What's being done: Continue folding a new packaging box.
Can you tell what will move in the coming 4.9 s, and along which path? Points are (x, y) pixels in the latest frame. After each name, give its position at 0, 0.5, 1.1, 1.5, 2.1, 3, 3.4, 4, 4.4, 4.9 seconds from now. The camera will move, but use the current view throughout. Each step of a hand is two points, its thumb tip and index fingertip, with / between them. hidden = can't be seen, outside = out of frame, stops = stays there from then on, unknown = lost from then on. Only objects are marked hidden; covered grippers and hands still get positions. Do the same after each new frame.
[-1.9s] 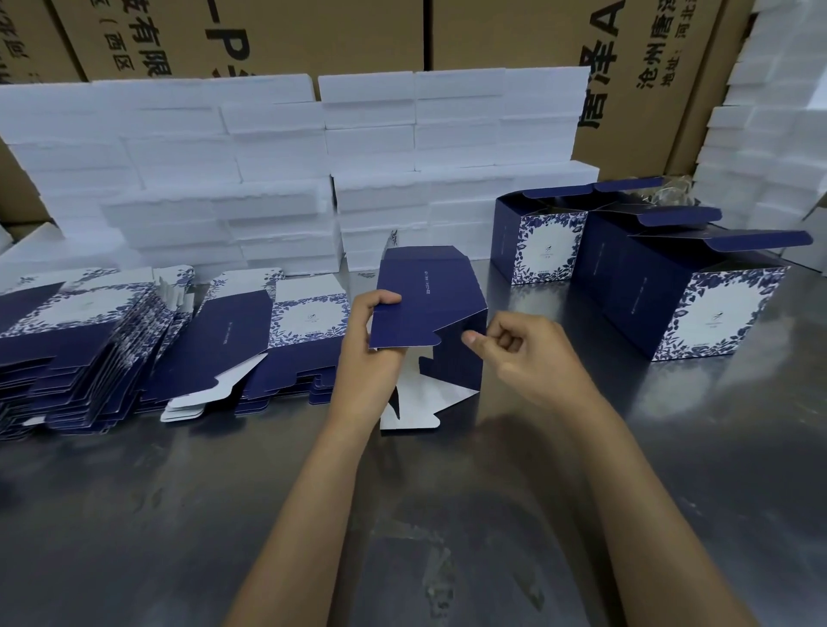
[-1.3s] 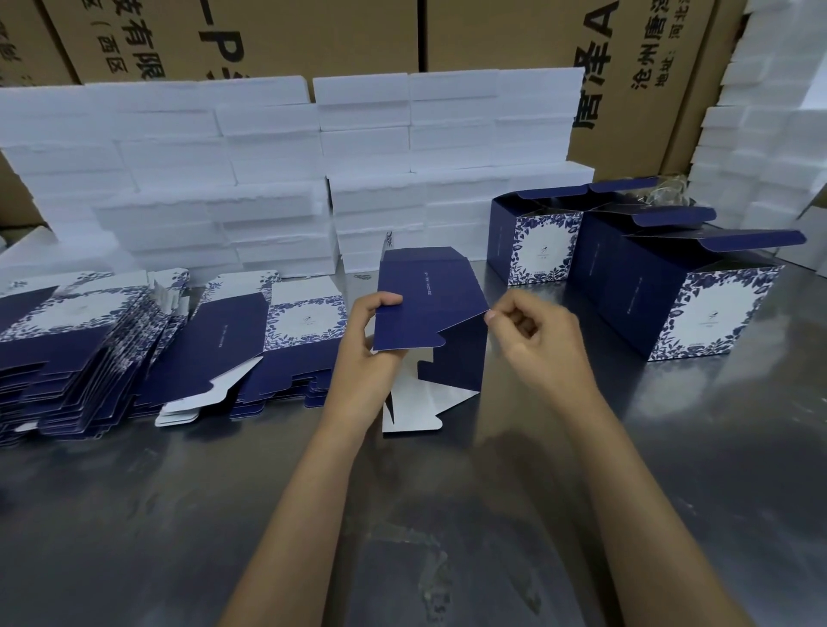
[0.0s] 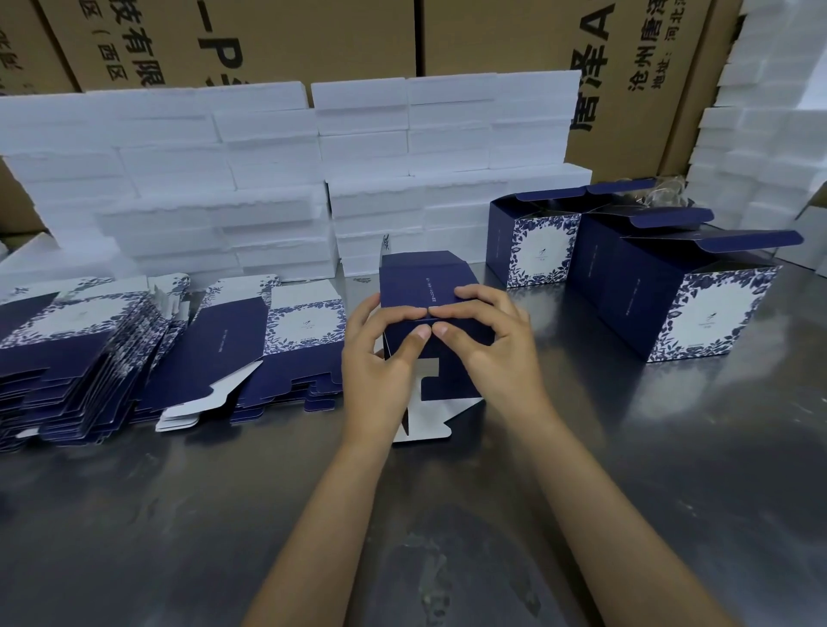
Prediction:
navy floral packaging box: (432, 336) (433, 334) (425, 329) (426, 305) (436, 327) (432, 335) stops
left hand: (423, 329)/(424, 313) (420, 324)/(420, 307) (387, 317)/(392, 300) (404, 348)/(396, 324) (449, 376)/(437, 399) (421, 336)/(421, 305) (425, 337)/(430, 312) (414, 329)/(421, 313) (393, 332)/(401, 314) (386, 332)/(409, 322)
right hand: (436, 324)/(434, 308) (442, 326)/(441, 304) (469, 305)/(489, 263) (479, 307)/(475, 280) (456, 338)/(454, 298) (474, 373)/(446, 295) (440, 339)/(436, 311) (445, 332)/(443, 313) (459, 331)/(452, 307) (495, 329)/(471, 289)

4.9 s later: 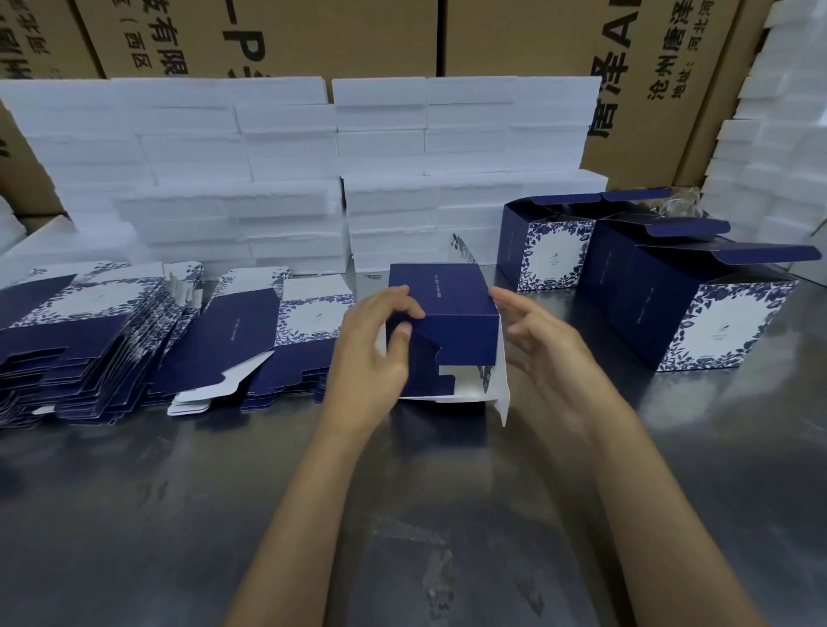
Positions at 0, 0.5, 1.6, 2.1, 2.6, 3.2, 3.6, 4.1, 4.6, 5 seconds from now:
navy floral packaging box: (443, 332) (443, 330) (444, 328) (448, 328) (441, 329) (444, 333) (452, 345) (450, 358) (465, 360) (462, 360)
left hand: (400, 328)/(423, 319) (449, 381)/(446, 341) (429, 370)/(403, 288) (439, 371)/(408, 290) (391, 308)/(371, 283) (391, 312)/(368, 279) (391, 291)/(395, 307) (410, 306)/(396, 330) (427, 296)/(403, 326) (411, 286)/(396, 313)
right hand: (507, 330)/(485, 290) (505, 364)/(482, 293) (457, 345)/(466, 327) (456, 333)/(473, 318) (472, 304)/(464, 311) (510, 337)/(500, 307) (502, 280)/(500, 274) (472, 322)/(490, 266) (489, 330)/(498, 267) (489, 332)/(497, 264)

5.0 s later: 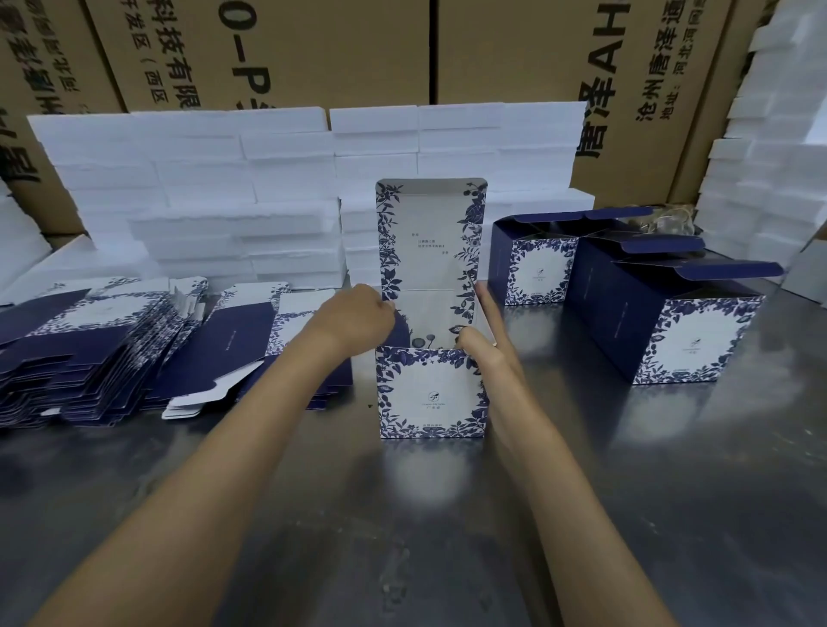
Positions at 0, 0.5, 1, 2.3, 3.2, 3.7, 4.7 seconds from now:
navy floral packaging box: (432, 370) (428, 372) (427, 373) (427, 383) (441, 397) stops
left hand: (388, 300)/(370, 325) (383, 294)/(363, 314) (392, 311)/(377, 303) (384, 325)/(378, 305) (402, 347)/(395, 314) (403, 349)/(395, 317) (396, 328)/(397, 317)
right hand: (453, 343)/(466, 279) (451, 343)/(463, 280) (452, 301)/(458, 278) (467, 331)/(486, 360) (479, 324)/(497, 344) (478, 316)/(497, 339) (469, 324)/(473, 312)

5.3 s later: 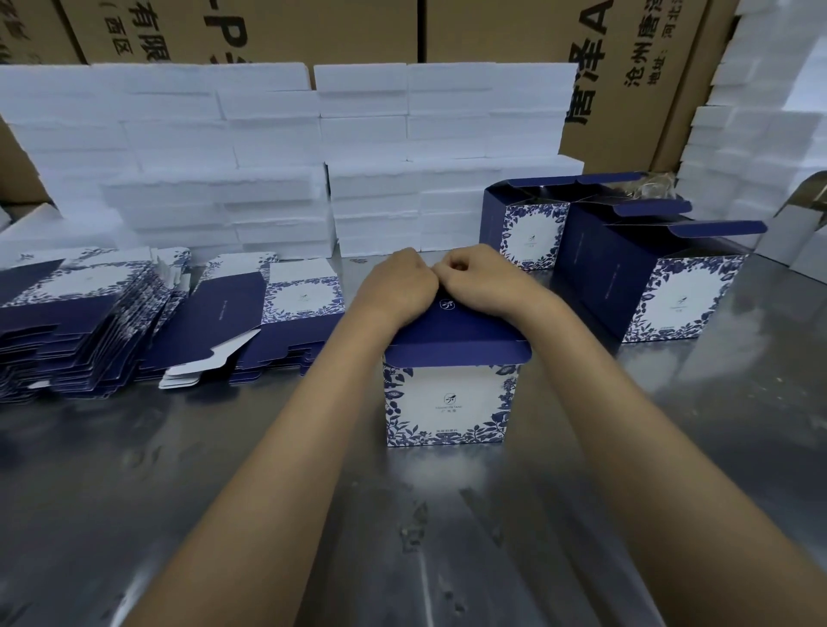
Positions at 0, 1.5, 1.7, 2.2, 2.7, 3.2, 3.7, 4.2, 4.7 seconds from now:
navy floral packaging box: (450, 365) (449, 363) (449, 363) (446, 355) (441, 358) (438, 348) (440, 346) (508, 310) (542, 267)
left hand: (412, 265)/(420, 274) (422, 260)/(413, 284) (420, 260)/(414, 282) (429, 281)/(419, 295) (436, 330)/(432, 314) (429, 330)/(424, 314) (416, 333)/(422, 307) (505, 299)/(515, 271) (536, 250)/(545, 232)
right hand: (433, 267)/(437, 291) (445, 268)/(456, 293) (444, 264)/(452, 291) (442, 253)/(457, 270) (456, 322)/(442, 320) (448, 326)/(440, 311) (460, 328)/(454, 308) (527, 331)/(536, 287) (548, 301)/(566, 240)

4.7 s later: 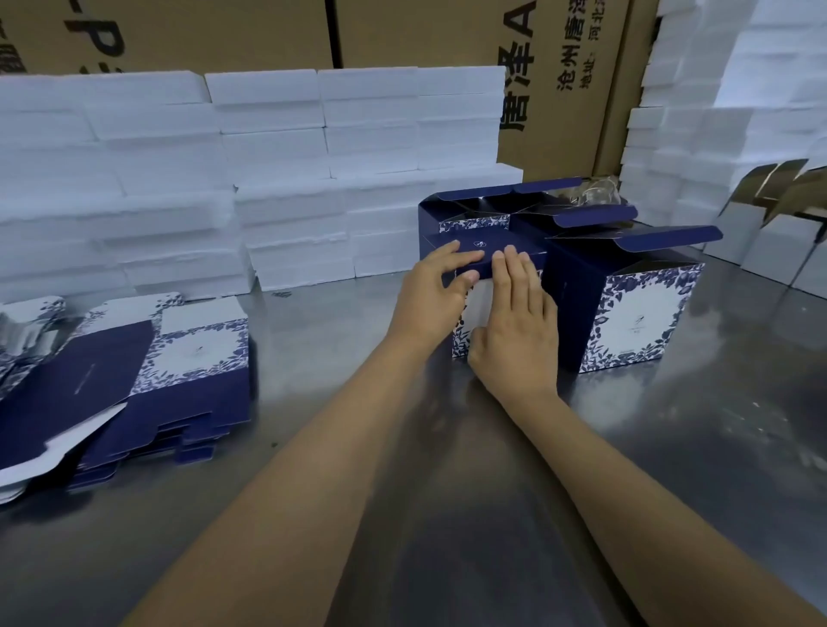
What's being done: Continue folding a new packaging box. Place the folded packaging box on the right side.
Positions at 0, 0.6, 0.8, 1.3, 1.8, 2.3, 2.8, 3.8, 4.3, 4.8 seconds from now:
navy floral packaging box: (483, 291) (484, 278) (484, 272) (491, 276) stops
navy floral packaging box: (140, 375) (140, 375) (140, 375) (134, 378) (122, 363) (159, 299) (304, 335) (292, 343) (293, 347) (328, 348)
left hand: (471, 273)/(480, 251) (451, 279)/(442, 222) (382, 345)/(406, 317) (184, 409)/(215, 396) (110, 397)/(142, 374) (178, 374)/(203, 350) (188, 380)/(214, 370) (172, 418)/(128, 379) (132, 323)/(258, 332) (297, 385)/(224, 328)
right hand: (492, 332)/(505, 259) (485, 324)/(507, 252) (465, 353)/(458, 285) (210, 414)/(261, 372) (187, 392)/(210, 350) (263, 337)/(247, 288) (402, 371)/(395, 331) (382, 402)/(371, 356) (387, 372)/(373, 343) (423, 307)/(375, 333)

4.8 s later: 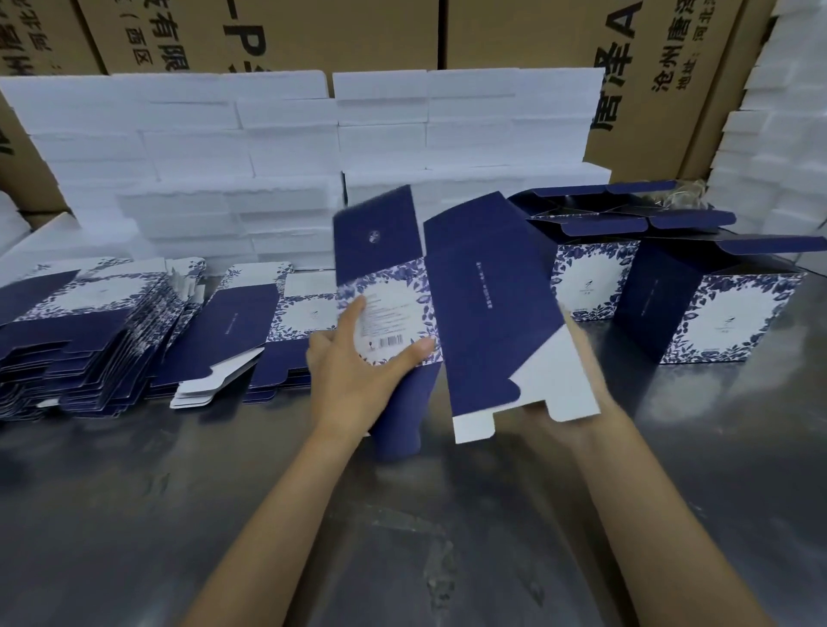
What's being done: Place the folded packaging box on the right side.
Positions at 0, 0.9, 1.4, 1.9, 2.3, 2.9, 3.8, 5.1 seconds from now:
navy floral packaging box: (439, 317) (431, 343) (429, 370) (461, 336) (447, 331) (433, 333) (418, 332) (425, 333)
left hand: (432, 339)/(366, 291) (348, 305)/(360, 311) (331, 298)/(337, 327) (410, 334)/(382, 309) (443, 370)/(426, 281) (427, 343)/(413, 306) (394, 338)/(392, 300) (406, 337)/(400, 300)
right hand: (539, 286)/(503, 303) (501, 329)/(486, 329) (501, 323)/(480, 330) (555, 298)/(530, 306) (527, 327)/(504, 304) (435, 364)/(465, 305) (451, 388)/(491, 400) (461, 348)/(492, 367)

